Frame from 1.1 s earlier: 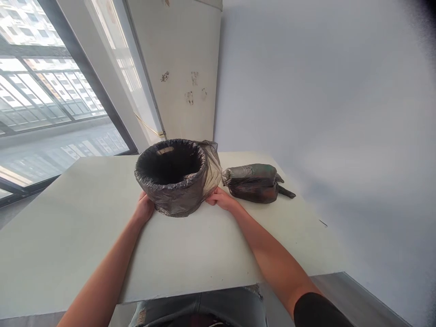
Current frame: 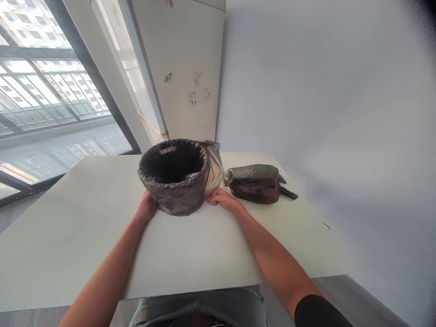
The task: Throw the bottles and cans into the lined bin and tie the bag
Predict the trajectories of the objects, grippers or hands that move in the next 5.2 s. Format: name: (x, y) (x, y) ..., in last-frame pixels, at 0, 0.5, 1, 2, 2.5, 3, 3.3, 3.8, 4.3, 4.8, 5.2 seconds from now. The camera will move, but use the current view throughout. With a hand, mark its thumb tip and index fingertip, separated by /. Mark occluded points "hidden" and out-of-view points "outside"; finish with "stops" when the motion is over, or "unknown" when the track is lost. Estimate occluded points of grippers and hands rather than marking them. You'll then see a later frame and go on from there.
small bin lined with a black bag: (176, 177) (178, 177) (187, 170) (190, 168) (228, 158) (223, 154) stops
black plastic bag with handles: (255, 183) (255, 183) (255, 183) (259, 214) (221, 230) (174, 205) (172, 201) (176, 195) (172, 195) (176, 189) (181, 184)
right hand: (206, 200)/(220, 201) (206, 200)/(219, 201) (204, 201)/(217, 202) (264, 206)/(256, 190) (226, 222)/(224, 201) (172, 200)/(186, 185) (192, 171)/(196, 165) (208, 171)/(210, 172) (189, 200)/(191, 197) (198, 178)/(201, 183) (199, 177)/(201, 181)

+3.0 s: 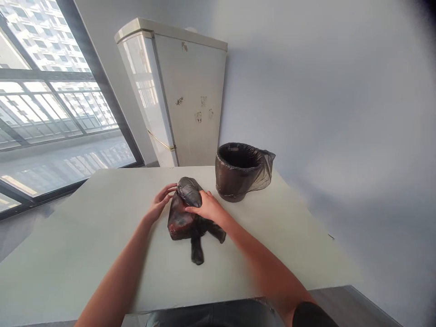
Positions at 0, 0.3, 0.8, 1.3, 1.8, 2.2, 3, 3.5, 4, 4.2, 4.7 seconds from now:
black plastic bag with handles: (189, 215) (186, 212) (188, 206) (186, 206) (189, 200) (194, 195) (191, 184) (187, 188) (190, 187) (191, 187) (187, 191)
left hand: (170, 194)/(177, 186) (176, 196)/(177, 189) (169, 190)/(169, 190) (169, 190)/(170, 191) (165, 191)/(166, 189) (190, 207)/(196, 203) (168, 189)/(171, 189) (174, 193)/(176, 193) (180, 194)/(178, 195) (180, 195)/(179, 196) (167, 188)/(168, 195)
right hand: (186, 211)/(197, 196) (204, 183)/(206, 177) (217, 183)/(219, 184) (202, 210)/(203, 208) (210, 189)/(212, 194) (211, 188)/(211, 192) (214, 181)/(216, 184) (203, 198)/(202, 191) (215, 182)/(216, 188) (216, 183)/(214, 189) (212, 186)/(214, 188)

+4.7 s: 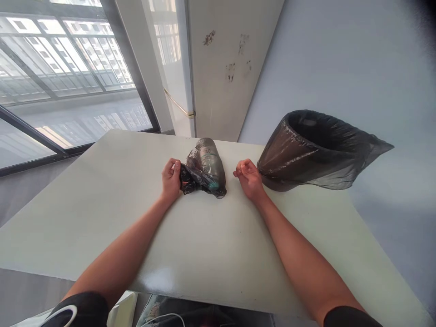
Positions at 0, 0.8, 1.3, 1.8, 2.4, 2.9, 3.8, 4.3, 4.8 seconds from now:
black plastic bag with handles: (205, 170) (214, 168) (213, 167) (209, 165) (213, 162) (212, 165) (213, 165) (208, 165) (207, 162)
left hand: (180, 162)/(181, 170) (182, 163)/(185, 166) (191, 170)/(193, 170) (183, 174)/(189, 179) (188, 174)/(183, 155) (175, 174)/(177, 170) (197, 187)/(207, 176) (200, 178)/(200, 165) (200, 187)/(200, 165)
right hand: (238, 169)/(239, 171) (242, 168)/(246, 167) (240, 173)/(243, 179) (231, 173)/(228, 175) (231, 172)/(247, 149) (235, 170)/(254, 150) (237, 174)/(254, 149) (224, 184)/(223, 185) (215, 186)/(214, 182)

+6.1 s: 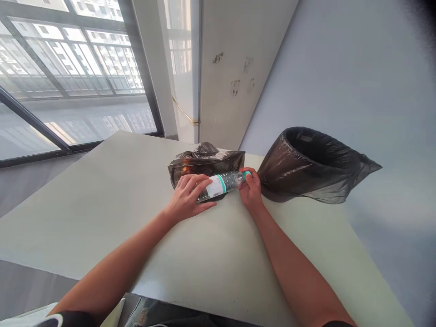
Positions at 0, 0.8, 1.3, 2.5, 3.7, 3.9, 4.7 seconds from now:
black plastic bag with handles: (206, 163) (206, 163) (207, 173) (215, 170) (213, 170) (211, 170) (204, 179)
clear plastic bottle with teal cap: (218, 185) (124, 149) stops
clear plastic bottle with teal cap: hidden hidden hidden hidden (227, 178) (225, 181) (88, 148)
left hand: (214, 201)/(212, 180) (146, 159)/(133, 159) (140, 162)/(126, 159) (188, 171)/(190, 160) (196, 184)/(202, 169) (202, 192)/(210, 178) (119, 167)/(91, 163)
right hand: (247, 173)/(244, 171) (220, 190)/(217, 192) (213, 193)/(209, 190) (231, 180)/(235, 168) (261, 171)/(252, 181) (253, 171)/(249, 183) (242, 178)/(231, 185)

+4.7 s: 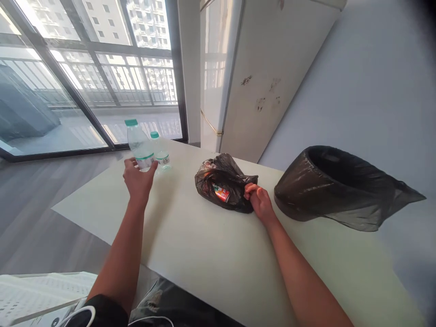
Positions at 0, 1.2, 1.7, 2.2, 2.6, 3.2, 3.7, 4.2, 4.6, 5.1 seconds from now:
clear plastic bottle with teal cap: (140, 147) (138, 168) stops
orange soda can: (221, 193) (221, 193) (218, 195) (190, 171) (185, 169) (187, 166) (187, 169) (189, 168) (191, 168) (195, 166)
left hand: (157, 164)/(139, 159) (197, 179)/(198, 174) (216, 202)/(224, 190) (179, 160)/(193, 161) (187, 167)/(179, 158) (189, 171)/(179, 160) (189, 169)/(183, 160) (190, 170)/(191, 160) (194, 168)/(194, 161) (213, 180)/(216, 179)
right hand: (260, 187)/(248, 192) (242, 192)/(239, 196) (236, 195)/(233, 194) (236, 196)/(232, 196) (235, 196)/(233, 196) (235, 194)/(234, 194) (236, 193)/(235, 194) (236, 194)/(234, 194) (236, 194)/(235, 194) (234, 200)/(228, 202)

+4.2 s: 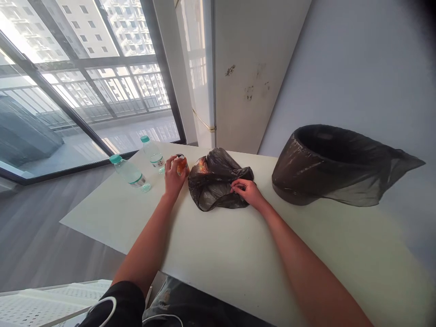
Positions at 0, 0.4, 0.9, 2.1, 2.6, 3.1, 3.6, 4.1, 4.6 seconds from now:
black plastic bag with handles: (218, 180) (218, 180) (224, 183) (228, 187) (225, 205) (224, 209) (222, 210) (229, 222) (242, 255)
orange soda can: (202, 166) (202, 166) hidden (231, 180) (233, 195) (189, 170) (166, 187) stops
left hand: (185, 169)/(184, 159) (187, 167)/(187, 160) (207, 177)/(211, 174) (203, 178)/(205, 167) (233, 210)/(234, 187) (198, 183)/(189, 169) (173, 192)/(159, 182) (202, 211)/(205, 209) (209, 247)/(213, 266)
right hand: (232, 187)/(231, 188) (232, 187)/(232, 188) (231, 193)/(226, 196) (244, 185)/(239, 170) (245, 202)/(233, 182) (233, 199)/(232, 203) (236, 204)/(236, 206) (267, 184)/(263, 184) (245, 220)/(230, 212)

